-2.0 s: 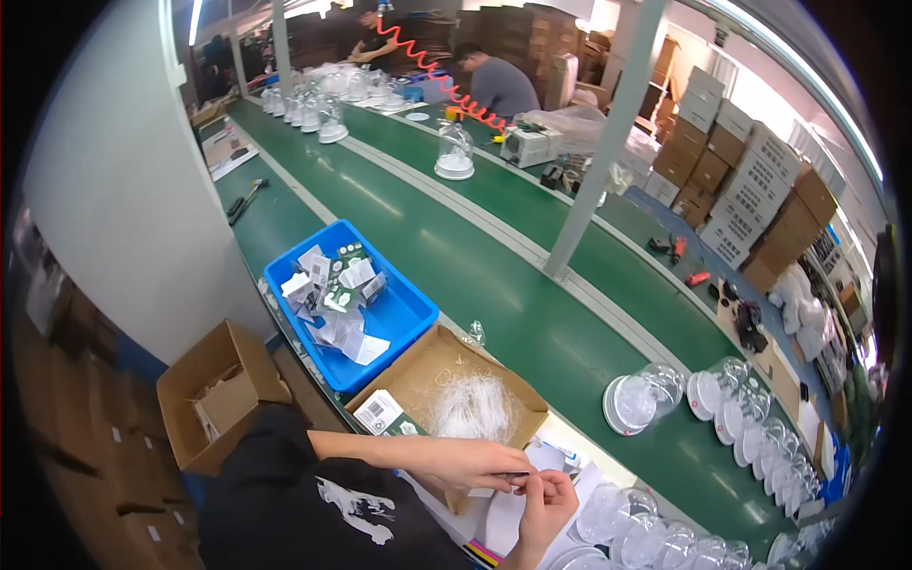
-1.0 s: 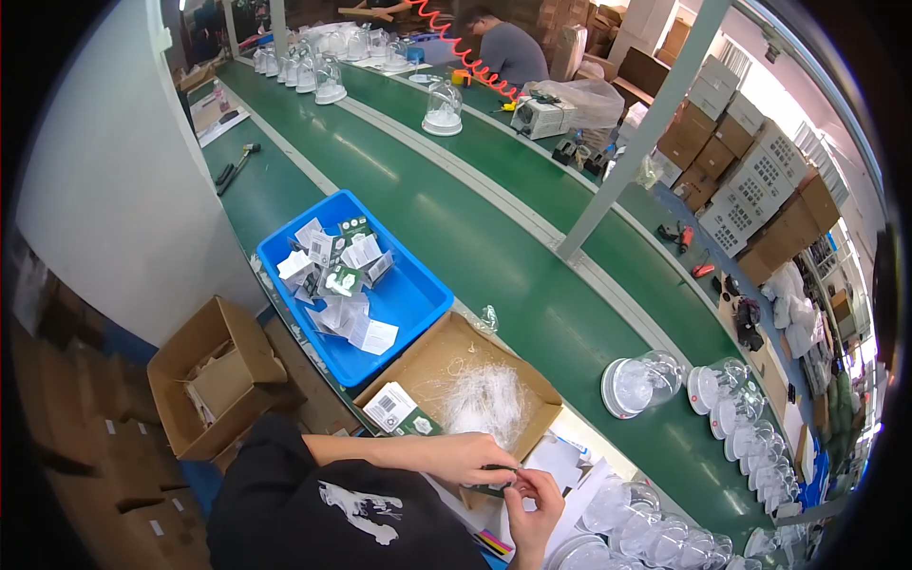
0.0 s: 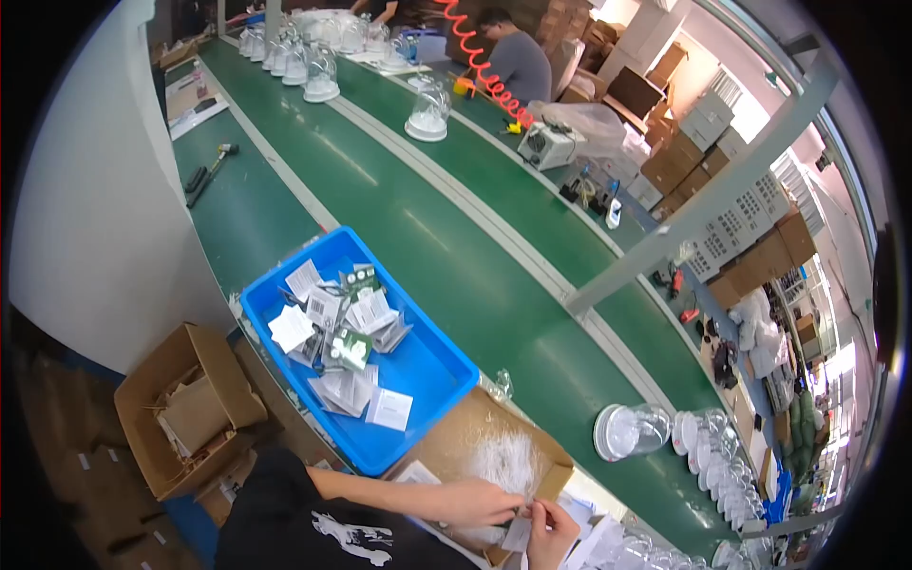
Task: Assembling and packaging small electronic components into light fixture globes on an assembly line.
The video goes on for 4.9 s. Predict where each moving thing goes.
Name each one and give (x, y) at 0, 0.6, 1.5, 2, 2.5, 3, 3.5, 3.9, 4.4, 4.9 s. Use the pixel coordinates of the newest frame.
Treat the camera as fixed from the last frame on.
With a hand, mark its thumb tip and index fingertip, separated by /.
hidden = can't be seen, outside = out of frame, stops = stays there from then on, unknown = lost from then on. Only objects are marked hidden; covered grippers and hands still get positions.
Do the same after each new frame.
green and white hang tag: (517, 530) (510, 502) (492, 499) (472, 498) (484, 509) (505, 504) (527, 516) (557, 456) (607, 383) (601, 373)
left hand: (512, 518)/(511, 510) (517, 508)/(523, 498) (510, 500)/(517, 498) (482, 500)/(489, 496) (483, 506)/(496, 500) (509, 501)/(518, 496) (528, 518)/(540, 507) (577, 451)/(591, 442) (625, 375)/(631, 365) (616, 365)/(619, 358)
right hand: (537, 509)/(537, 504) (513, 504)/(530, 488) (507, 503)/(505, 492) (496, 501)/(494, 494) (502, 505)/(499, 503) (519, 504)/(518, 498) (550, 513)/(552, 508) (602, 446)/(601, 444) (632, 382)/(628, 381) (625, 380)/(625, 380)

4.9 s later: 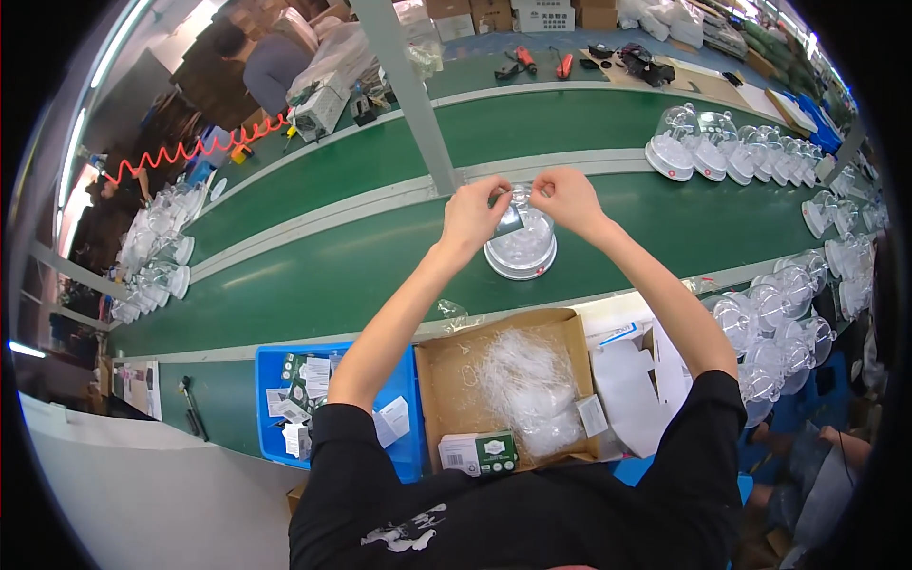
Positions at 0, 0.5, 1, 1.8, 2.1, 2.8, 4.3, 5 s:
clear dome with white base: (520, 239) (520, 239) (520, 239) (520, 239) (520, 239) (520, 239) (351, 161) (316, 154)
green and white hang tag: (507, 217) (522, 217) (524, 215) (527, 211) (521, 219) (503, 221) (322, 150) (305, 138)
left hand: (507, 196)/(505, 188) (498, 212)/(500, 202) (503, 222)/(498, 218) (504, 194)/(504, 193) (499, 201)/(497, 197) (484, 203)/(479, 198) (352, 149)/(345, 132) (459, 470)/(478, 463)
right hand: (534, 196)/(538, 194) (527, 201)/(533, 199) (520, 193)/(522, 192) (514, 199)/(517, 196) (506, 204)/(510, 198) (495, 206)/(498, 203) (586, 404)/(587, 397) (546, 487)/(547, 483)

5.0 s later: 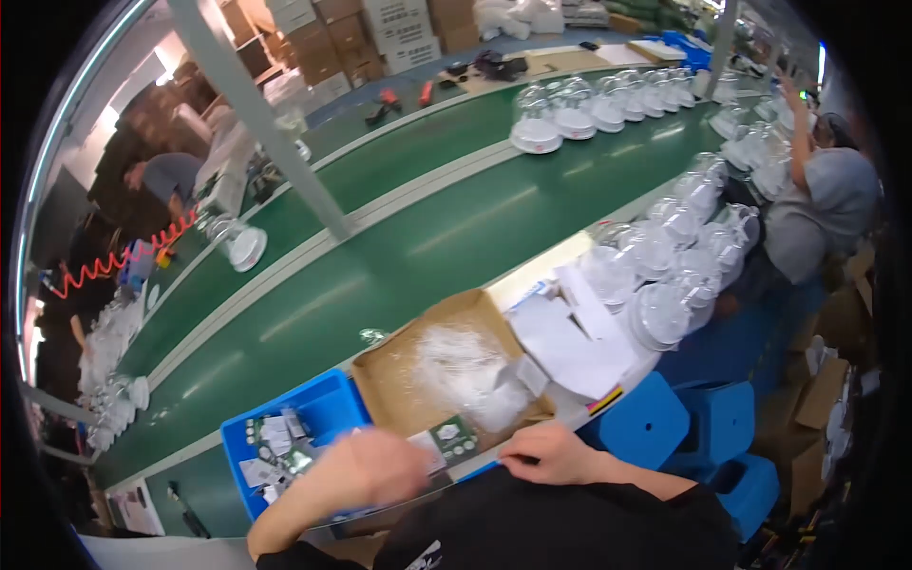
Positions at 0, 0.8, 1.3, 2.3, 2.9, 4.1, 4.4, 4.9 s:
left hand: (404, 469)/(416, 456) (419, 355)/(424, 350) (438, 353)/(442, 350) (443, 382)/(443, 364) (423, 372)/(418, 370) (416, 387)/(409, 374) (434, 456)/(425, 429) (421, 442)/(412, 425)
right hand: (506, 463)/(504, 458) (536, 477)/(531, 473) (527, 440)/(518, 442) (470, 354)/(467, 348) (456, 347)/(456, 342) (448, 333)/(437, 327) (426, 305)/(416, 301) (416, 293)/(414, 289)

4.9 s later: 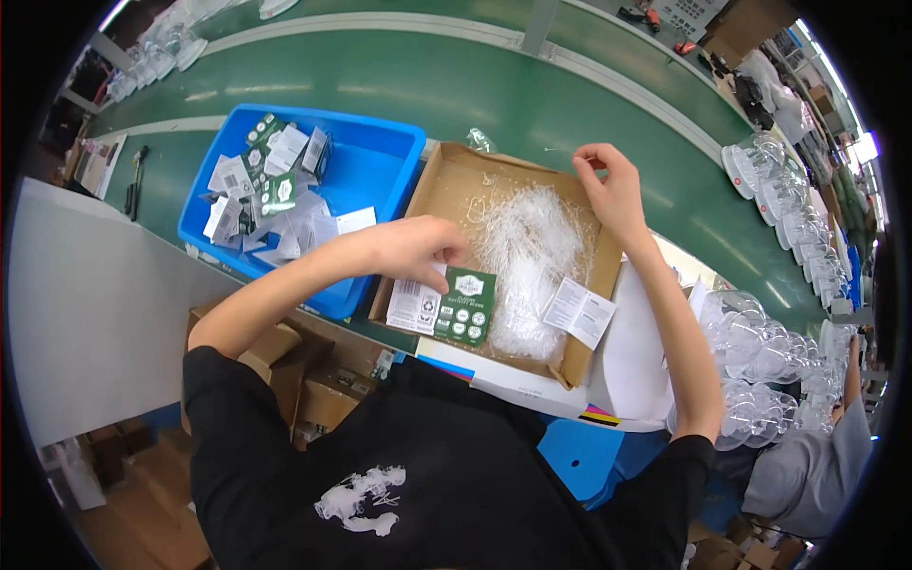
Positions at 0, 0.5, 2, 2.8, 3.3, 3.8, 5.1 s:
green and white hang tag: (442, 302) (532, 200) (583, 205) (573, 182) (575, 190) (566, 207) (573, 192)
thin clear plastic tag fastener: (571, 154) (589, 155) (615, 187) (614, 180) (604, 179) (603, 188) (597, 184)
left hand: (439, 291)/(448, 267) (546, 183)/(542, 178) (592, 190)/(592, 186) (583, 171)/(586, 165) (583, 175)/(592, 171) (593, 194)/(597, 191) (587, 186)/(587, 179)
right hand: (578, 161)/(578, 157) (591, 165)/(583, 163) (621, 191)/(618, 189) (613, 182)/(602, 181) (609, 180)/(612, 176) (611, 189)/(614, 186) (603, 185)/(602, 187)

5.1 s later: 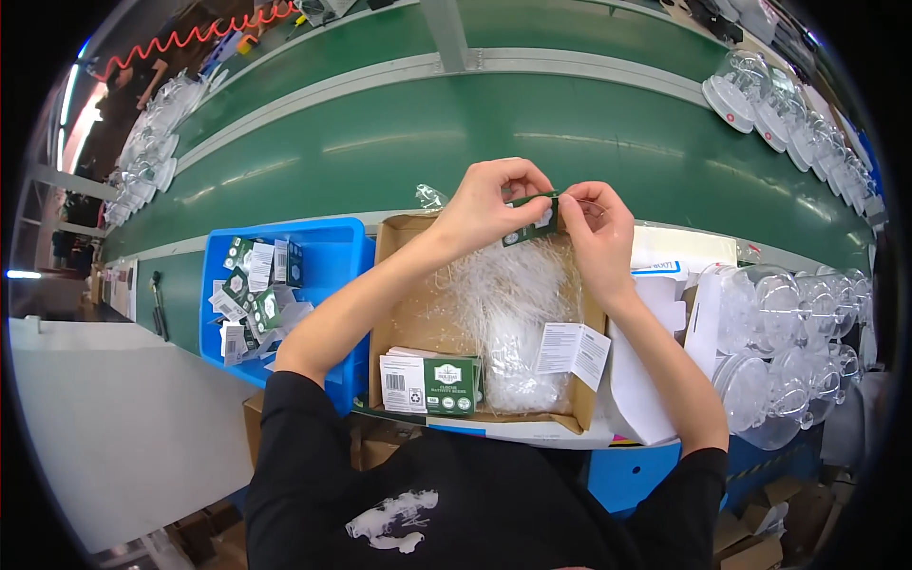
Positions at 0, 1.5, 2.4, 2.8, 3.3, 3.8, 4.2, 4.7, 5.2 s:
green and white hang tag: (530, 218) (540, 201) (543, 191) (549, 214) (552, 230) (553, 220) (558, 226) (535, 224) (529, 227)
thin clear plastic tag fastener: (559, 195) (571, 200) (575, 187) (575, 179) (567, 189) (570, 188) (576, 190) (567, 181) (560, 187)
left hand: (546, 204)/(546, 193) (557, 210)/(561, 196) (558, 206)/(567, 191) (562, 188)/(569, 187) (556, 201)/(558, 192) (554, 196)/(557, 189) (544, 193)/(556, 188) (547, 188)/(561, 181) (548, 184)/(559, 178)
right hand: (566, 194)/(567, 195) (570, 200)/(581, 170) (578, 184)/(581, 165) (578, 182)/(575, 177) (571, 189)/(569, 186) (575, 189)/(571, 188) (588, 190)/(577, 189) (573, 198)/(566, 186) (569, 202)/(563, 190)

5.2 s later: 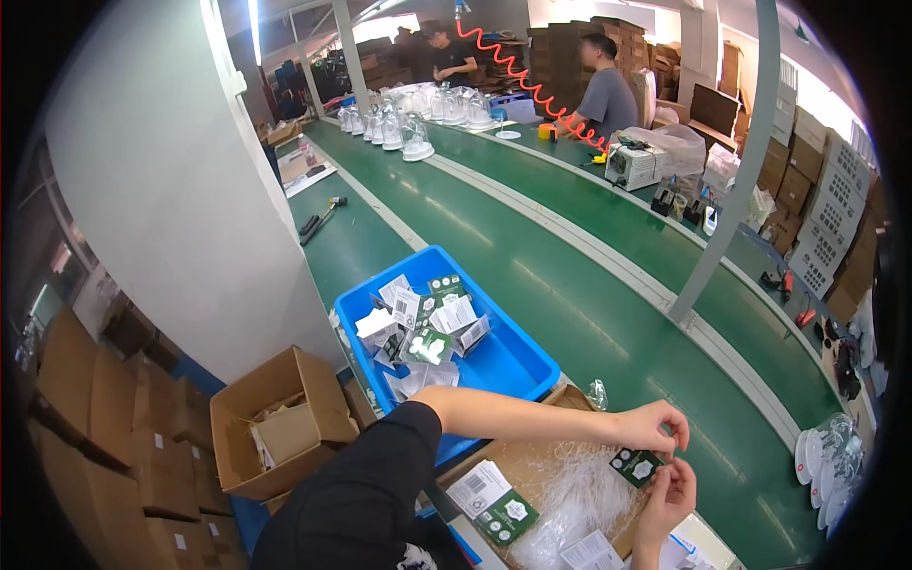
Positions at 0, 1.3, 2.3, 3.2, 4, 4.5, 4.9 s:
green and white hang tag: (637, 465) (636, 467) (647, 461) (650, 460) (639, 465) (503, 396) (437, 356)
left hand: (670, 448)/(678, 449) (671, 458)/(682, 448) (668, 457)/(682, 449) (669, 457)/(680, 446) (673, 456)/(680, 449) (541, 362)/(552, 355) (541, 447)/(549, 431)
right hand: (671, 467)/(673, 457) (677, 465)/(673, 463) (677, 464)/(673, 464) (675, 461)/(670, 463) (681, 457)/(675, 460) (628, 470)/(636, 463) (621, 476)/(629, 467)

